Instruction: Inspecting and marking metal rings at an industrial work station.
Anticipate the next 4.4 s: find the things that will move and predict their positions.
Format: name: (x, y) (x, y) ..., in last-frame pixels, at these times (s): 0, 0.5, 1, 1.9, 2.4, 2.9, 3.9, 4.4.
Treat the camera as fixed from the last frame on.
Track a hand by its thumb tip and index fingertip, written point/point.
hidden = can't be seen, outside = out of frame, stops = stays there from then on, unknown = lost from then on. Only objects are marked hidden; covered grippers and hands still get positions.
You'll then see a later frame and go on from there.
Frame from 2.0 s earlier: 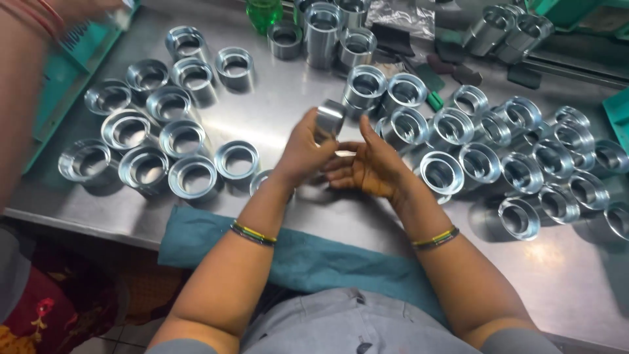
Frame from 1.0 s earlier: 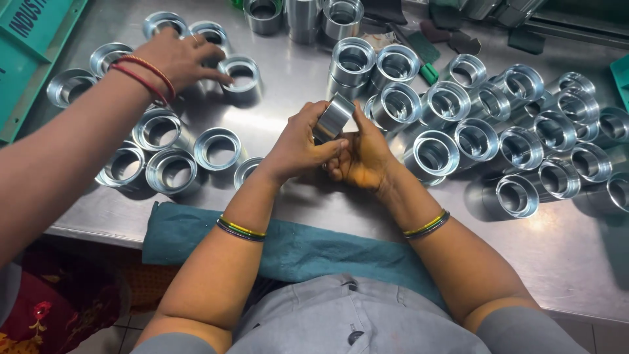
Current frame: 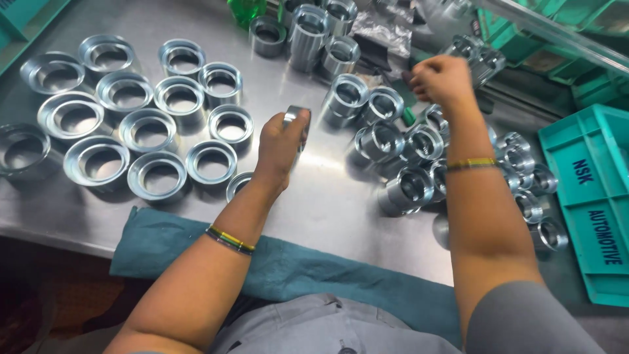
shiny steel ring: (294, 122) (310, 132) (308, 133) (305, 146) (314, 143) (323, 130) (345, 132) (343, 130)
white and orange rag: hidden hidden (402, 76) (323, 124) (316, 121) (428, 27) (394, 82) (394, 82)
left hand: (302, 108)/(306, 127) (323, 149)/(309, 132) (319, 152)/(308, 134) (316, 156)/(310, 146) (314, 156)/(316, 134) (319, 152)/(322, 126) (334, 156)/(343, 124) (337, 152)/(342, 119)
right hand: (417, 66)/(413, 70) (379, 94)/(382, 87) (424, 58)/(427, 60) (307, 149)/(308, 147) (321, 133)/(322, 133) outside/(447, 8) (356, 117)/(338, 113) (358, 117)/(338, 112)

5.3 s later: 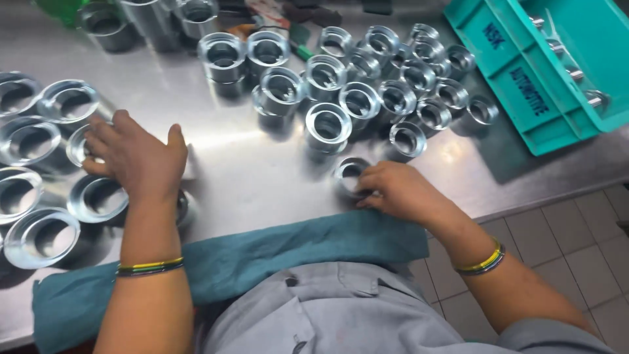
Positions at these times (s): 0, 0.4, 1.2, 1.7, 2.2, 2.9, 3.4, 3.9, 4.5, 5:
shiny steel ring: (352, 177) (387, 163) (431, 145) stops
shiny steel ring: (86, 146) (158, 110) (184, 105) (202, 114) (194, 109) (195, 142) (354, 180) (370, 158) stops
shiny steel ring: hidden hidden hidden outside outside outside (117, 119) (90, 112) (166, 107) (169, 97)
left hand: (175, 132)/(121, 116) (199, 137)/(166, 112) (194, 133)/(173, 100) (206, 140)/(196, 101) (207, 139)/(191, 101) (163, 99)/(188, 127) (194, 127)/(158, 104) (194, 128)/(182, 110) (209, 144)/(199, 107) (208, 141)/(197, 102)
right hand: (364, 207)/(360, 192) (378, 186)/(391, 168) (185, 142)/(186, 82) (211, 86)/(191, 103) (189, 116)/(183, 85) (191, 117)/(203, 130) (373, 201)/(364, 183) (188, 110)/(190, 96) (199, 109)/(193, 93) (191, 126)/(190, 84)

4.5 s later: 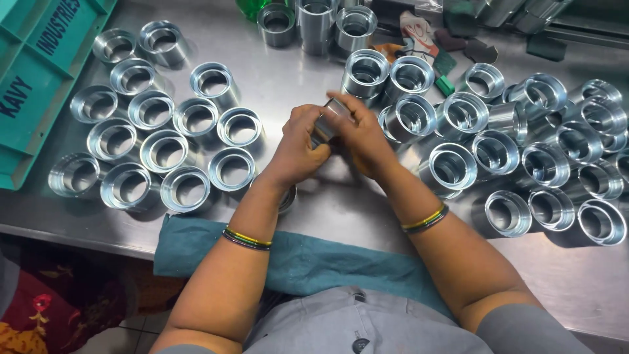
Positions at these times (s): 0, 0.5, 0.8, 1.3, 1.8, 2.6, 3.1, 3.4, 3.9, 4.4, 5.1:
shiny steel ring: (331, 119) (332, 111) (330, 108) (325, 136) (360, 145) (402, 155) stops
shiny steel ring: (240, 130) (240, 130) (240, 130) (240, 130) (288, 115) (320, 107) (323, 110) (319, 111) (307, 122) (353, 112) hidden
shiny steel ring: (213, 85) (213, 85) (213, 85) (213, 85) (213, 85) (213, 85) (213, 85) (213, 85) (213, 85) (213, 85) (310, 108)
left hand: (324, 144)/(327, 110) (325, 141)/(327, 104) (327, 138)/(327, 104) (305, 91)/(304, 109) (314, 126)/(297, 113) (323, 137)/(317, 98) (328, 139)/(323, 96) (325, 140)/(320, 101) (290, 96)/(302, 102) (283, 103)/(236, 71) (329, 129)/(322, 100)
right hand: (330, 113)/(326, 96) (319, 127)/(328, 88) (319, 122)/(326, 84) (337, 126)/(336, 142) (340, 158)/(344, 152) (310, 123)/(318, 84) (321, 118)/(322, 85) (310, 129)/(316, 85) (337, 105)/(323, 123) (352, 134)/(353, 131) (333, 97)/(319, 103)

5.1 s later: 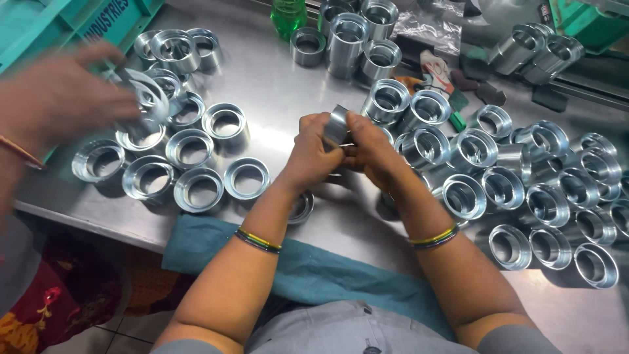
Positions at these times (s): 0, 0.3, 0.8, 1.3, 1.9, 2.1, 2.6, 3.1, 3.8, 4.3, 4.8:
shiny steel ring: (336, 126) (350, 124) (350, 129) (347, 122) (329, 141) (366, 136) (427, 192) (487, 246) outside (532, 266) (544, 267)
short stack of steel rings: (462, 198) (462, 198) (462, 198) (462, 198) (462, 198) (462, 198) (462, 198) (462, 198) (462, 198) (462, 198) (458, 240)
left hand: (344, 148)/(339, 119) (342, 154)/(341, 114) (344, 159)/(349, 117) (341, 153)/(343, 109) (303, 104)/(323, 123) (310, 107)/(317, 113) (323, 115)/(318, 113) (299, 103)/(298, 100) (307, 107)/(304, 105) (406, 171)/(416, 158) (390, 152)/(389, 138)
right hand: (353, 117)/(336, 121) (345, 122)/(342, 103) (367, 111)/(349, 121) (366, 114)/(342, 124) (358, 134)/(345, 143) (349, 158)/(359, 147) (362, 148)/(347, 118) (419, 241)/(423, 199) (535, 259)/(568, 224) (451, 256)/(466, 194) (451, 249)/(445, 243)

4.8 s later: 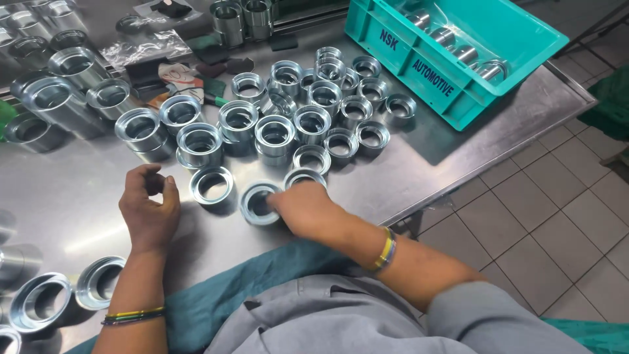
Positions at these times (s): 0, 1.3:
left hand: (171, 178)/(157, 168) (125, 246)/(113, 247)
right hand: (280, 210)/(276, 208) (455, 5)/(477, 19)

